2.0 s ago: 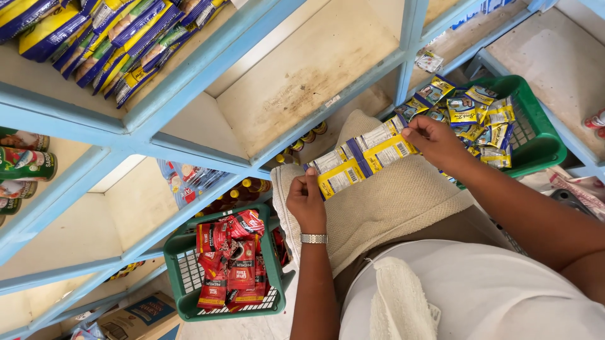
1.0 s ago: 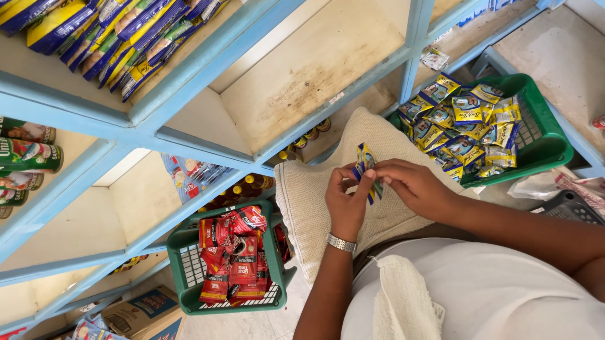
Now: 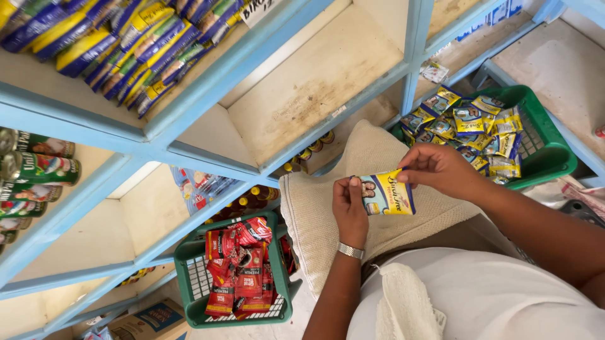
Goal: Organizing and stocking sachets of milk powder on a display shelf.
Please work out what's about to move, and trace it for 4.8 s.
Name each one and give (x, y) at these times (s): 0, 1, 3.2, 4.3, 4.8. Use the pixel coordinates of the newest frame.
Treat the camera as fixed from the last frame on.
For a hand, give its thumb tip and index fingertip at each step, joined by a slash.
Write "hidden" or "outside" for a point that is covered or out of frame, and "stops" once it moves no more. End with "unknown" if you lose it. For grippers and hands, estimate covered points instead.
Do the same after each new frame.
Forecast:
yellow and blue twin milk powder sachet: (386, 193) (355, 139) outside outside hidden
left hand: (356, 181)/(359, 184) (352, 149)/(345, 128) outside (289, 20)/outside (296, 8)/outside
right hand: (404, 179)/(402, 173) (390, 144)/(372, 124) outside (324, 104)/(301, 73) unknown

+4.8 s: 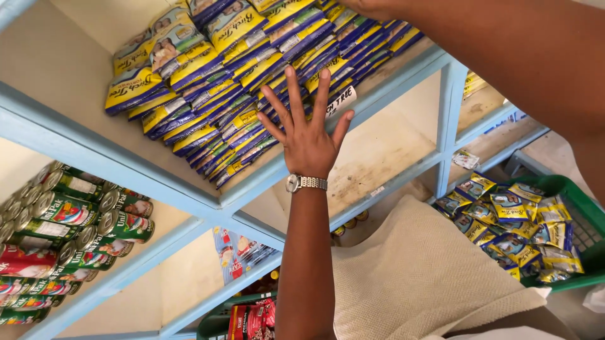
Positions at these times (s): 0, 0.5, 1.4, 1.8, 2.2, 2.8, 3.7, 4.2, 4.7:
yellow and blue twin milk powder sachet: hidden hidden hidden (456, 276) (447, 274) (467, 263) (408, 242) (384, 250) (393, 257)
left hand: (353, 111)/(327, 75) (350, 106)/(322, 67) (471, 263)/(474, 251) (475, 261)/(474, 255) (475, 258)/(473, 254) (474, 261)/(471, 255) (379, 234)/(383, 227) (337, 265)/(352, 257) (345, 277)/(361, 270)

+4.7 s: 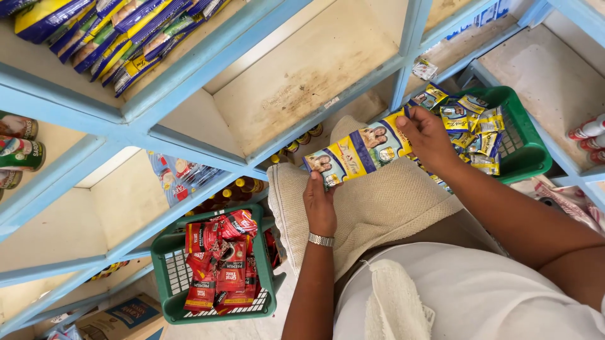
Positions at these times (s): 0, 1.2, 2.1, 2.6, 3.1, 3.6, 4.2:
yellow and blue twin milk powder sachet: (360, 152) (374, 158) (363, 156) (359, 161) (371, 167) (357, 161) (365, 163)
left hand: (313, 175)/(329, 169) (317, 171)/(335, 172) (347, 170)/(352, 160) (347, 175)/(338, 154) (349, 173)/(350, 157) (339, 168)/(345, 160) (338, 165)/(353, 159)
right hand: (400, 119)/(398, 126) (418, 125)/(421, 130) (383, 159)/(389, 155) (391, 157)/(385, 139) (389, 158)/(380, 151) (376, 162)/(370, 150) (374, 152)/(373, 156)

